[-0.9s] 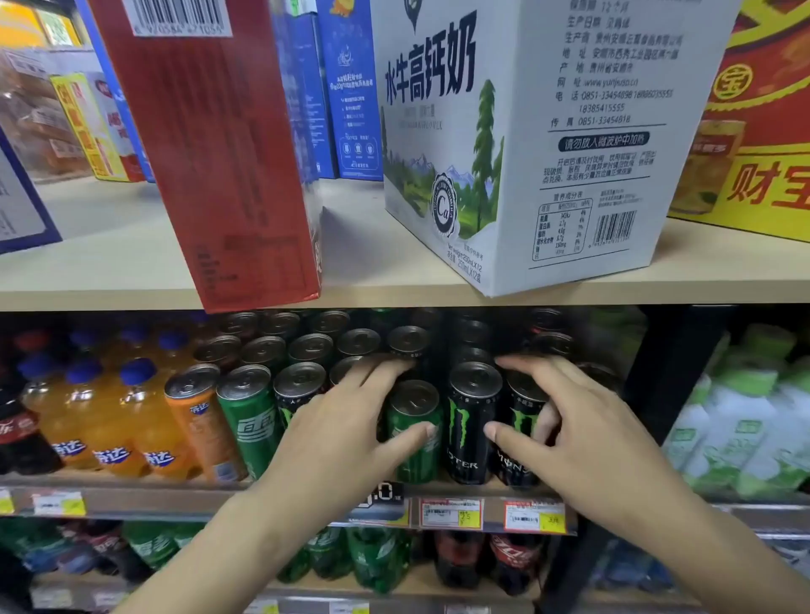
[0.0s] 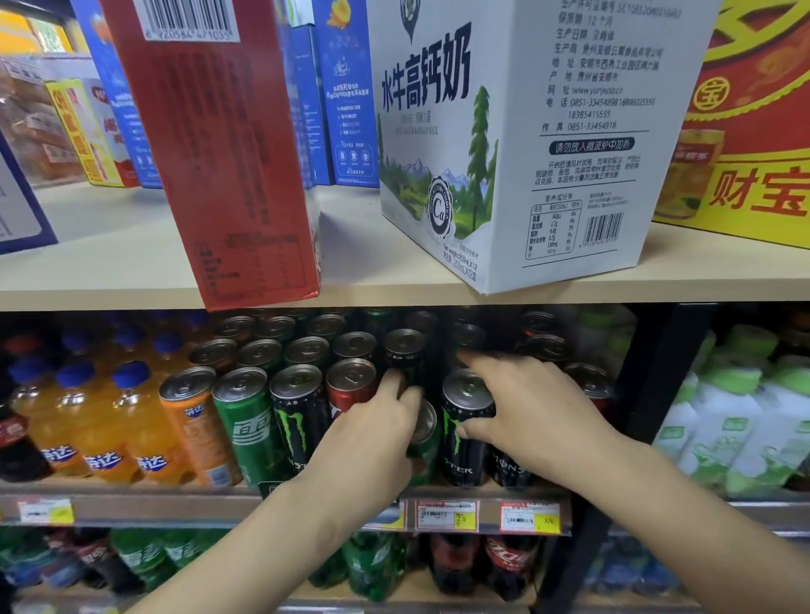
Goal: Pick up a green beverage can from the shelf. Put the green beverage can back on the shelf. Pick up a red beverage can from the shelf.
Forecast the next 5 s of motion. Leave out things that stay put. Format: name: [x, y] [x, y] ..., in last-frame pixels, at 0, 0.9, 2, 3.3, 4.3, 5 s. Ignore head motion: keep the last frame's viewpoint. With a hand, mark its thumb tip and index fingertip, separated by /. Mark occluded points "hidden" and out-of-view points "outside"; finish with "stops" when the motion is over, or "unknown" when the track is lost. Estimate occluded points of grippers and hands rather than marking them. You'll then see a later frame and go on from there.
green Sprite can: [423, 441] [393, 557] [397, 463] [466, 438] [458, 443] [458, 443]
red Coca-Cola can: [351, 392] [351, 392] [351, 392] [351, 392] [351, 392] [356, 422]
black Monster can: [466, 428] [449, 416] [403, 431] stops
black Monster can: [510, 466] [510, 466] [510, 466] [510, 466] [510, 466] [517, 431]
left hand: [404, 454]/[413, 399] [416, 606]/[412, 473] [427, 486]/[403, 387] [491, 446]/[471, 366] [396, 416]/[370, 337] [374, 410]/[367, 343]
right hand: [453, 424]/[453, 361] [432, 413]/[459, 361] [445, 379]/[445, 335] [575, 479]/[594, 425] [525, 432]/[541, 357] [510, 425]/[504, 356]

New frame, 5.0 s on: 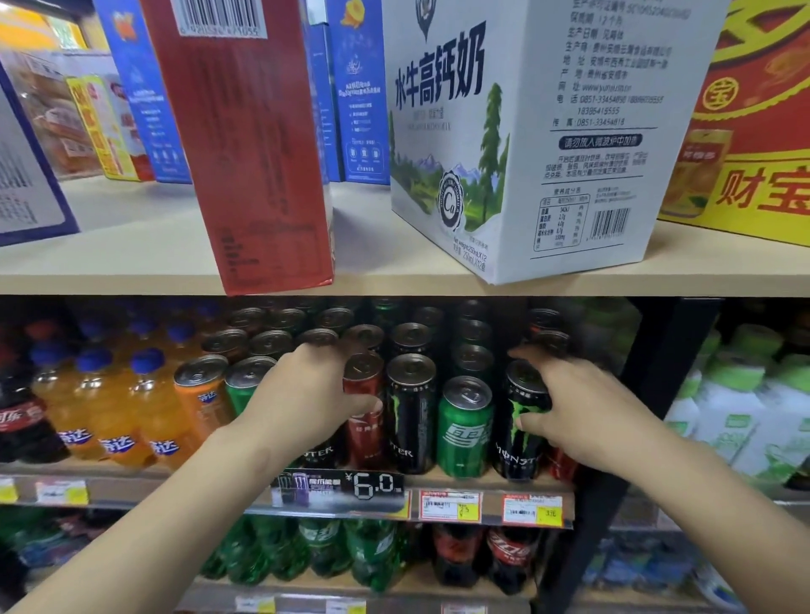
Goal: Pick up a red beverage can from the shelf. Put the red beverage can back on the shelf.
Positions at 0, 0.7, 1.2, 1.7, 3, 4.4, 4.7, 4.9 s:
red Coca-Cola can: [364, 410] [360, 418] [358, 414] [367, 419] [232, 488] hidden hidden hidden
black Monster can: [521, 422] [526, 420] [538, 417] [546, 435] [363, 403] [351, 391] stops
left hand: [381, 400]/[375, 335] [371, 412]/[367, 345] [363, 393]/[357, 340] [374, 396]/[360, 325] [282, 466]/[256, 397] unknown
right hand: [515, 418]/[510, 350] [511, 424]/[513, 350] [521, 424]/[525, 340] [530, 447]/[552, 338] [327, 414]/[349, 339] unknown

